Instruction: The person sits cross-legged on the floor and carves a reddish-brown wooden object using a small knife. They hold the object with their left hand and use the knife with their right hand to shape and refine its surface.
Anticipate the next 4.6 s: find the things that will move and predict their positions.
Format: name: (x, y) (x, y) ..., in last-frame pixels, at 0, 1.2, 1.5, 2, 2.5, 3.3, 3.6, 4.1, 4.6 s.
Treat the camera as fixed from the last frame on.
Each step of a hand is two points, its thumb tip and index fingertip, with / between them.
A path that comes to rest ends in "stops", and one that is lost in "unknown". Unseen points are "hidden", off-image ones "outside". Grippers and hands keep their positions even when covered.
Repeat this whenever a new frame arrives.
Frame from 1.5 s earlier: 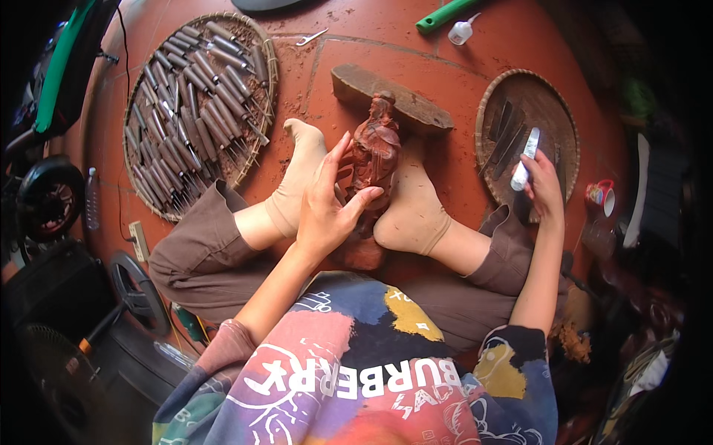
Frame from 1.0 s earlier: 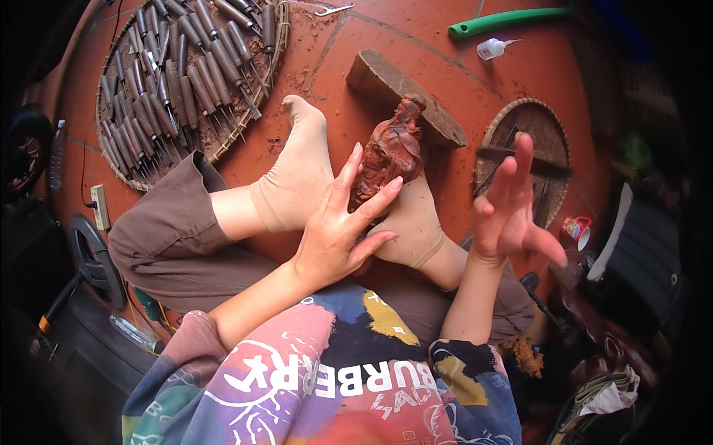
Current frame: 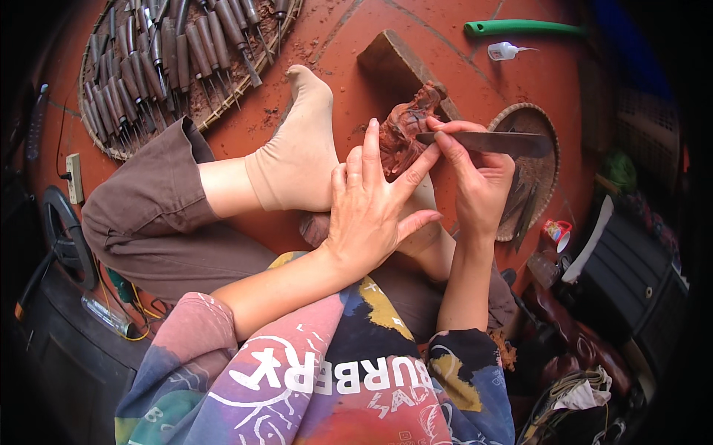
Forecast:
reddish-brown carved wooden statue: (399, 147) (398, 145) (403, 143) (400, 139) (404, 137) (402, 132) (400, 138) (392, 151) (382, 157)
short flat steel scraper blade with rounded ends: (485, 142) (476, 140) (483, 144) (472, 141) (474, 129) (480, 149) (479, 165) (509, 219) (495, 243)
left hand: (427, 221)/(436, 150) (425, 227)/(433, 150) (421, 223)/(433, 151) (416, 222)/(431, 154) (416, 219)/(440, 151) (417, 210)/(429, 136) (412, 217)/(419, 146) (366, 271)/(394, 231) (329, 236)/(360, 209)
right hand: (439, 138)/(438, 128) (439, 137)/(435, 129) (468, 138)/(458, 122) (444, 136)/(443, 126) (441, 131)/(440, 122) (442, 133)/(444, 126) (436, 146)/(441, 132) (499, 201)/(504, 179) (505, 223)/(496, 211)

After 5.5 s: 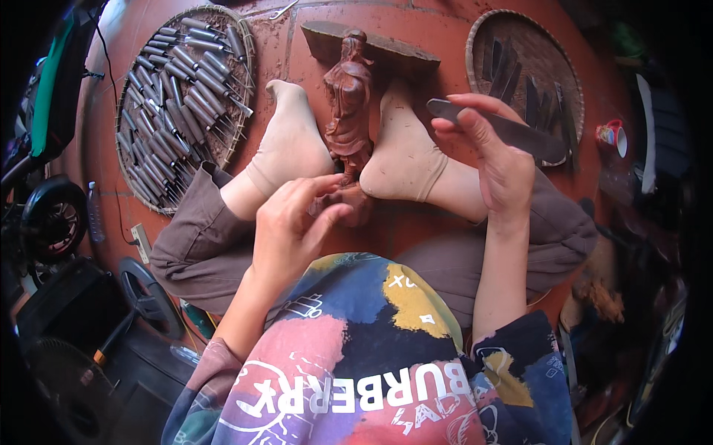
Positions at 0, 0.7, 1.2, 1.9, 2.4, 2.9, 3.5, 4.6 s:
reddish-brown carved wooden statue: (349, 120) (348, 89) (329, 92) stops
short flat steel scraper blade with rounded ends: (497, 130) (463, 72) (437, 140) (445, 100) (437, 74) (441, 78) (445, 95) (439, 75)
left hand: (341, 210)/(337, 177) (364, 125)/(331, 83) (424, 213)/(410, 210) (369, 133)/(365, 133) stops
right hand: (469, 105)/(454, 93) (421, 85)/(414, 85) (414, 136)/(430, 87) (394, 66)/(398, 77) (377, 52)/(385, 68) (382, 53)/(388, 74) (383, 70)/(392, 76) (392, 59)/(392, 71)

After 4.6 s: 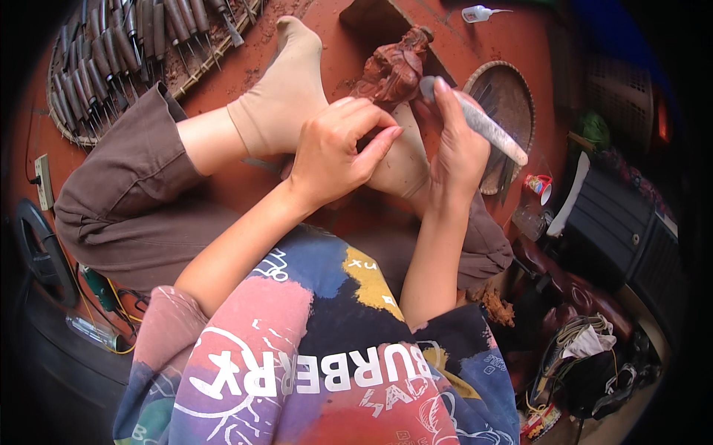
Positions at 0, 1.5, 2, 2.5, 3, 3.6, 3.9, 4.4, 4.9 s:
reddish-brown carved wooden statue: (388, 78) (388, 78) (385, 93) stops
short flat steel scraper blade with rounded ends: (475, 120) (441, 152) (518, 168) (510, 139) (469, 50) (479, 53) (479, 48) (479, 53) (482, 46)
left hand: (393, 131)/(387, 129) (393, 147)/(418, 104) (379, 122)/(345, 46) (402, 136)/(401, 62) (484, 175)/(498, 98) (490, 154)/(497, 81) (487, 148)/(489, 72) (490, 141)/(485, 61) (501, 132)/(483, 41)
right hand: (444, 83)/(433, 90) (422, 119)/(438, 131) (509, 150)/(515, 137) (496, 132)/(493, 121) (436, 55)/(440, 44) (435, 59)/(439, 45) (436, 54)/(442, 42) (436, 54)/(441, 41) (442, 38)/(443, 31)

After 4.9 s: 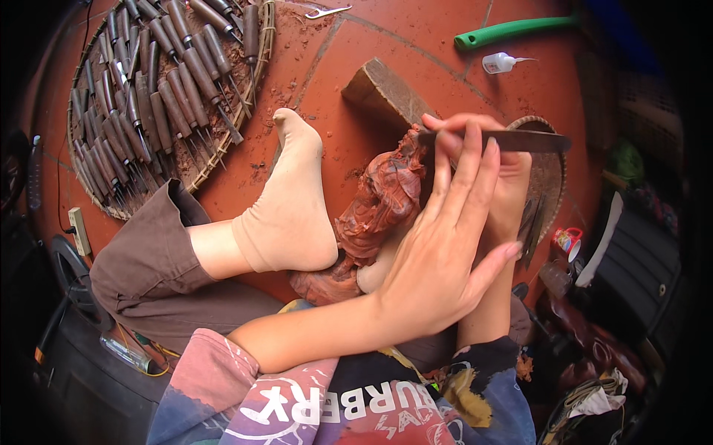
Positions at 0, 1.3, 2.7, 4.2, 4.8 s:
reddish-brown carved wooden statue: (377, 207) (377, 207) (362, 170) (400, 195) (401, 193)
short flat steel scraper blade with rounded ends: (496, 140) (492, 148) (535, 211) hidden hidden
long tapered steel carving blade: hidden hidden hidden (511, 225) (496, 211)
left hand: (506, 251)/(494, 143) (496, 257)/(490, 156) (369, 191)/(362, 146) (401, 215)/(384, 153) (400, 214)/(385, 151)
right hand: (445, 134)/(448, 122) (438, 150)/(445, 138) (515, 220)/(516, 226) (474, 143)/(467, 147) (444, 138)/(445, 145)

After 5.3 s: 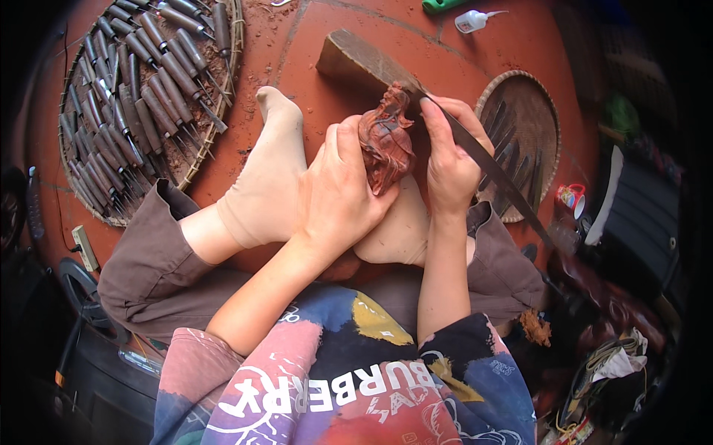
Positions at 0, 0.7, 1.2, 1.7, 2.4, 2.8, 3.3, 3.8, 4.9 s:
reddish-brown carved wooden statue: (384, 158) (387, 158) (387, 160) (369, 178) stops
long tapered steel carving blade: (488, 165) (505, 138) (506, 92) (532, 74) (416, 36) (415, 37) (408, 36) (418, 25) (402, 43)
left hand: (390, 176)/(363, 114) (390, 174)/(366, 116) (388, 175)/(362, 115) (411, 127)/(377, 51) (426, 70)/(398, 67) (421, 72)/(388, 68) (413, 71)/(388, 71) (409, 56)/(404, 52) (399, 67)/(395, 54)
right hand: (423, 98)/(424, 102) (439, 88)/(430, 95) (435, 76)/(434, 89) (447, 67)/(449, 88) outside outside outside outside outside

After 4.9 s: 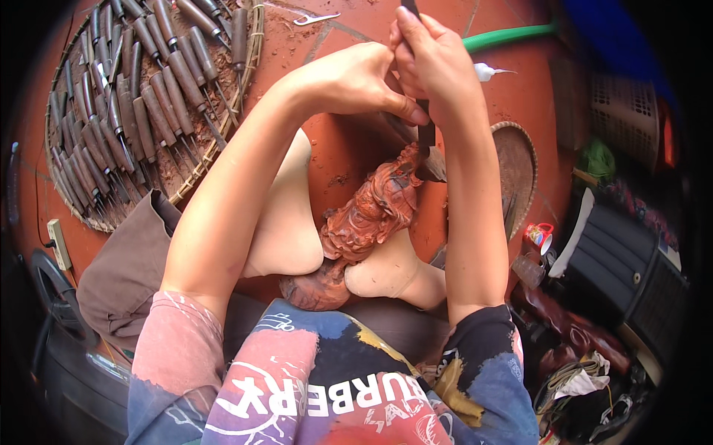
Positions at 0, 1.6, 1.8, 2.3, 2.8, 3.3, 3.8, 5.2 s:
reddish-brown carved wooden statue: (368, 217) (408, 177) (349, 223) (350, 223) (413, 169) (409, 180) (402, 176) (374, 182)
long tapered steel carving blade: (421, 95) (477, 83) (473, 69) (455, 62) (522, 90) (524, 127) (516, 128) (499, 174)
left hand: (414, 118)/(410, 101) (458, 226)/(435, 145) (462, 213)/(435, 134) (463, 204)/(434, 125) (451, 222)/(438, 149) (421, 212)/(422, 167) (417, 208)/(417, 165) (412, 199)/(401, 162)
right hand: (402, 16)/(395, 41) (433, 121)/(432, 121) (433, 111)/(432, 116) (429, 109)/(430, 113) (471, 97)/(468, 87) (461, 115)/(451, 131) (446, 119)/(441, 128) (461, 131)/(437, 139)

